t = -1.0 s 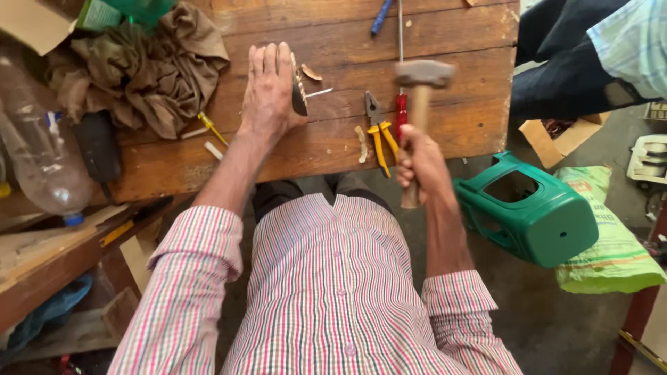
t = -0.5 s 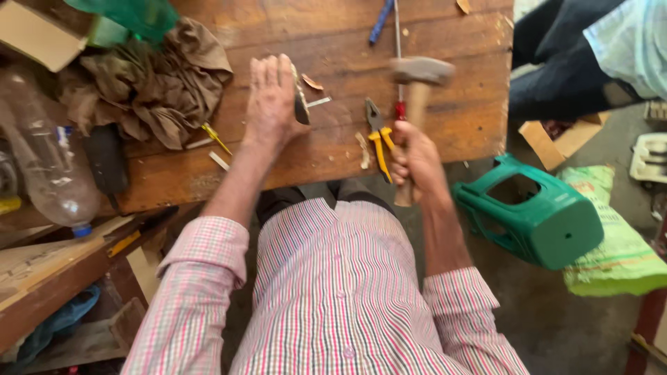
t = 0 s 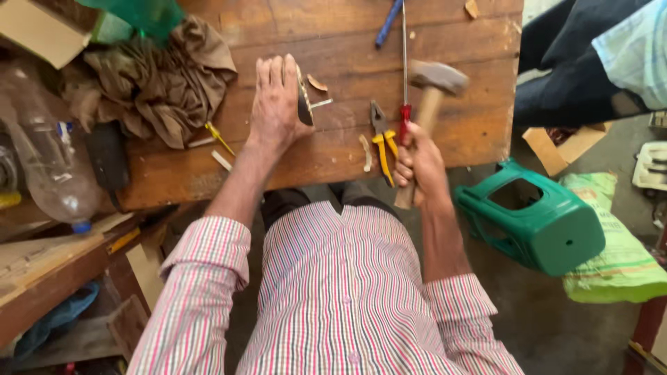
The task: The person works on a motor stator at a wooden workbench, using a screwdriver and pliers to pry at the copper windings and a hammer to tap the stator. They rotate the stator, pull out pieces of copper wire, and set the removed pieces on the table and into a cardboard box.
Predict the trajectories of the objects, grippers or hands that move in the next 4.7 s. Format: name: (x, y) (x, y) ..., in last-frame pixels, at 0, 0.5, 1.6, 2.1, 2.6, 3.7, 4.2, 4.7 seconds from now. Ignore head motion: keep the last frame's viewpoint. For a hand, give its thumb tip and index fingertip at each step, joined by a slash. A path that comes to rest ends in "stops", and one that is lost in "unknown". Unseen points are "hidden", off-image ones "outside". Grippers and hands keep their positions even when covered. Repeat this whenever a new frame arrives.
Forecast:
wooden-handled hammer: (427, 112) (418, 110) (464, 137) (437, 142) stops
round metal motor stator: (296, 97) (296, 98) (294, 105) (294, 105) (285, 84) stops
thin steel nail: (322, 103) (322, 103) (322, 103) (322, 103) (322, 103) (284, 98) (271, 106) hidden
bundle of copper wire: hidden hidden (276, 129) (277, 135) (268, 118) (257, 106) (257, 114) (266, 111)
left hand: (311, 120)/(290, 55) (309, 128)/(288, 59) (257, 132)/(250, 114) (284, 133)/(282, 127) (256, 104)/(260, 105) (266, 110)/(268, 115) (261, 111)/(240, 99) (278, 117)/(273, 104)
right hand: (406, 126)/(402, 144) (401, 126)/(399, 144) (452, 160)/(469, 159) (348, 135)/(362, 106) (287, 108)/(273, 64) stops

